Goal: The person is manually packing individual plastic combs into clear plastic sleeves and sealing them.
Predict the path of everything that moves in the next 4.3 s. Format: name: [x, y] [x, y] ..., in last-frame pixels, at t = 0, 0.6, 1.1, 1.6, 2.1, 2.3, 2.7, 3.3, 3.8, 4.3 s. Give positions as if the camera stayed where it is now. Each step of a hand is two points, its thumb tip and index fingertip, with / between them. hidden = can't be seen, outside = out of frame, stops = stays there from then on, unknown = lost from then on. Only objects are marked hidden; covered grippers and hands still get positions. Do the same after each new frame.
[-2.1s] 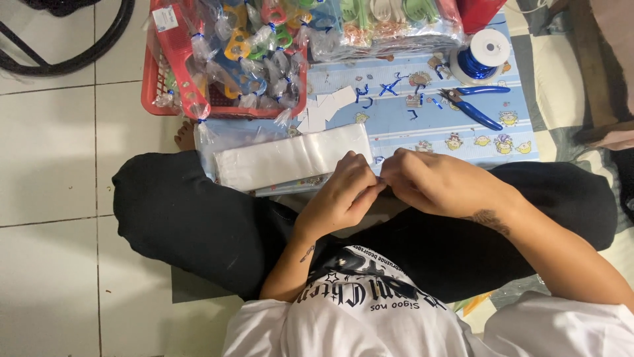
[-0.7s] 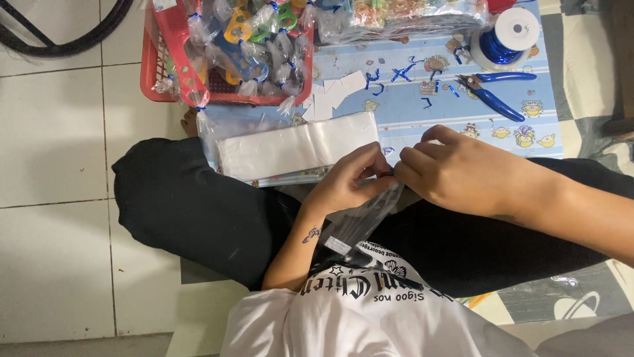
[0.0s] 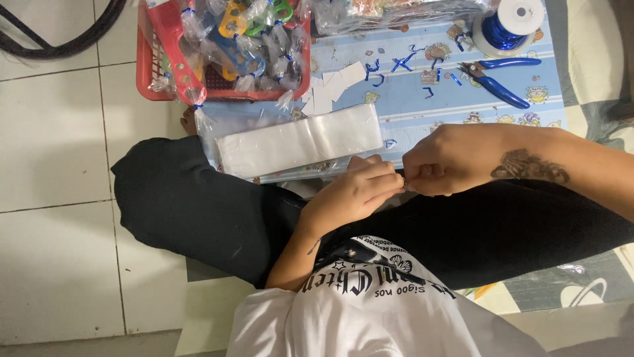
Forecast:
black comb in clear sleeve: [381, 205] [391, 202] [387, 191] [382, 179] [376, 182] [380, 186] [368, 207] [369, 209] [376, 219] [373, 210]
left hand: [398, 190]/[395, 192] [398, 182]/[401, 186] [391, 180]/[395, 178] [388, 175]/[381, 164] [382, 178]/[382, 163] [385, 177]/[382, 169] [384, 190]/[395, 182] [388, 192]/[399, 190] [393, 188]/[410, 195] [396, 173]/[411, 185]
right hand: [418, 187]/[431, 189] [404, 178]/[408, 195] [408, 186]/[410, 195] [411, 200]/[393, 152] [423, 177]/[390, 168] [426, 175]/[395, 160] [430, 185]/[410, 170] [428, 188]/[417, 173] [433, 191]/[420, 178] [429, 176]/[422, 166]

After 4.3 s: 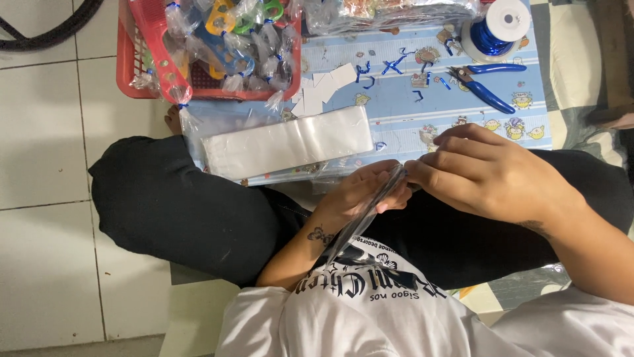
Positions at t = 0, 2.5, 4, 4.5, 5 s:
red comb in tied sleeve: [158, 45] [156, 27] outside outside outside
left hand: [388, 176]/[402, 188] outside [133, 1]/outside [148, 17]/outside [124, 26]/outside

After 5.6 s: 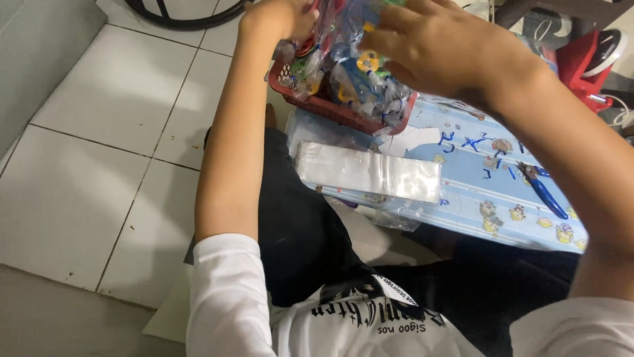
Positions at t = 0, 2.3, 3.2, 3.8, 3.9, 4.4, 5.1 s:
clear plastic sleeve: hidden [312, 135] [302, 135] [273, 124] [264, 116] [330, 87] [441, 234]
left hand: [314, 12]/[307, 4] [271, 25]/[276, 36] [297, 136]/[285, 139] [271, 118]/[262, 115] [255, 107]/[246, 102] [368, 93]/[386, 92] [445, 208]/[486, 183]
right hand: [390, 63]/[362, 42] [453, 286]/[443, 270] [456, 291]/[444, 271] [457, 289]/[446, 271] [458, 289]/[447, 270] [492, 249]/[474, 225] [528, 200]/[520, 178]

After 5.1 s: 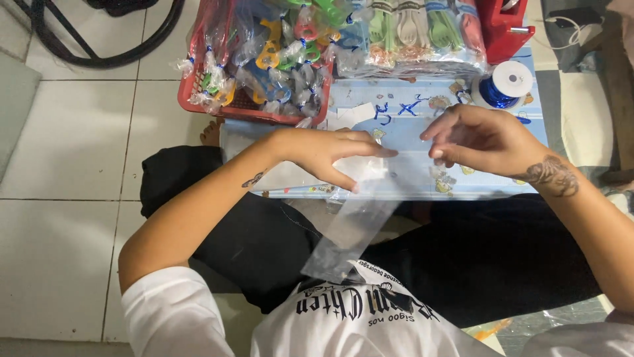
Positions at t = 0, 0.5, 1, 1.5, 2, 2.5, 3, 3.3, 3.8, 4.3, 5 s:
clear plastic sleeve: [365, 213] [391, 195] [386, 197] [388, 199] [387, 197] [389, 200] [388, 200] [390, 199] [392, 198] [395, 223] [415, 217]
red plastic comb: hidden hidden hidden hidden hidden hidden hidden [208, 81] [190, 100] [372, 157] [417, 144]
left hand: [363, 187]/[399, 151] [266, 74]/[271, 56] [203, 75]/[218, 75] [183, 87]/[206, 62] [192, 90]/[203, 61] [200, 94]/[206, 63] [193, 84]/[206, 72] [191, 102]/[201, 92] [183, 91]/[181, 91] [373, 100]/[370, 103] [378, 122]/[388, 121]
right hand: [438, 159]/[426, 138] [410, 206]/[387, 168] [408, 211]/[381, 179] [410, 212]/[383, 182] [410, 210]/[382, 180] [411, 210]/[383, 182] [411, 211]/[384, 184] [412, 211]/[385, 183] [410, 208]/[384, 181] [414, 196]/[389, 141] [418, 155]/[402, 148]

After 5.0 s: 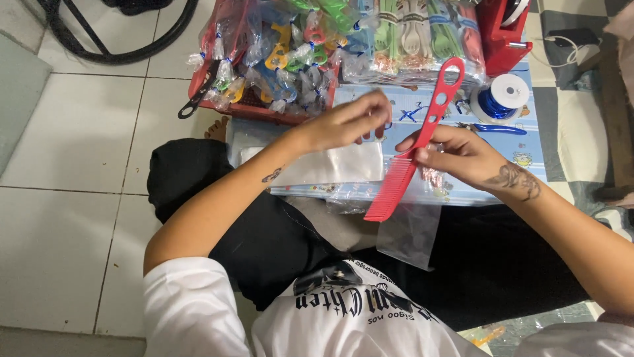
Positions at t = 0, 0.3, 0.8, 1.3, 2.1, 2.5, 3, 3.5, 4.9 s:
clear plastic sleeve: [414, 213] [411, 194] [367, 182] [380, 175] [375, 174] [381, 171] [335, 89] [316, 99] [377, 138]
red plastic comb: [418, 144] [432, 126] [495, 123] [532, 104] [493, 122] [374, 176] [332, 103] [314, 115] [369, 146]
left hand: [382, 120]/[391, 120] [401, 138]/[420, 158] [390, 158]/[388, 161] [391, 155]/[385, 152] [390, 143]/[391, 151] [390, 140]/[397, 145] [314, 59]/[325, 55] [292, 61]/[308, 63] [380, 126]/[370, 115]
right hand: [418, 154]/[403, 147] [438, 134]/[418, 124] [605, 72]/[558, 73] outside/[610, 60] [593, 72]/[558, 71] [490, 140]/[460, 123] [402, 142]/[389, 134] [354, 130]/[348, 126] [507, 104]/[511, 96]

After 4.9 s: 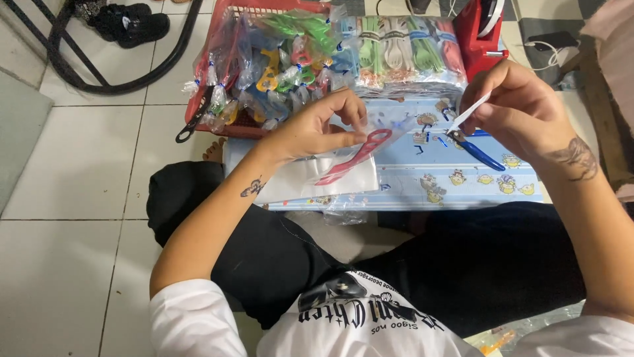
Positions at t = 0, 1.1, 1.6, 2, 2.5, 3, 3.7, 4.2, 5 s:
clear plastic sleeve: [362, 151] [390, 160] [394, 157] [391, 156] [393, 164] [404, 153] [406, 160] [399, 179] [366, 189]
red plastic comb: [355, 159] [390, 163] [382, 161] [384, 163] [393, 174] [405, 165] [405, 170] [390, 190] [367, 199]
small white paper label: [470, 112] [400, 149] [399, 155] [390, 158] [394, 169] [375, 185] [375, 192] [370, 205] [364, 221]
left hand: [364, 140]/[354, 130] [382, 172]/[397, 151] [383, 164]/[391, 161] [379, 165]/[391, 151] [375, 163]/[385, 148] [356, 177]/[364, 155] [373, 176]/[382, 152] [371, 195]/[387, 183] [360, 176]/[353, 166]
right hand: [479, 112]/[482, 104] [429, 160]/[416, 142] [434, 171]/[417, 143] [419, 166]/[413, 155] [436, 152]/[431, 138] [449, 137]/[447, 129] [440, 146]/[440, 135] [493, 222]/[543, 189] [386, 173]/[394, 169]

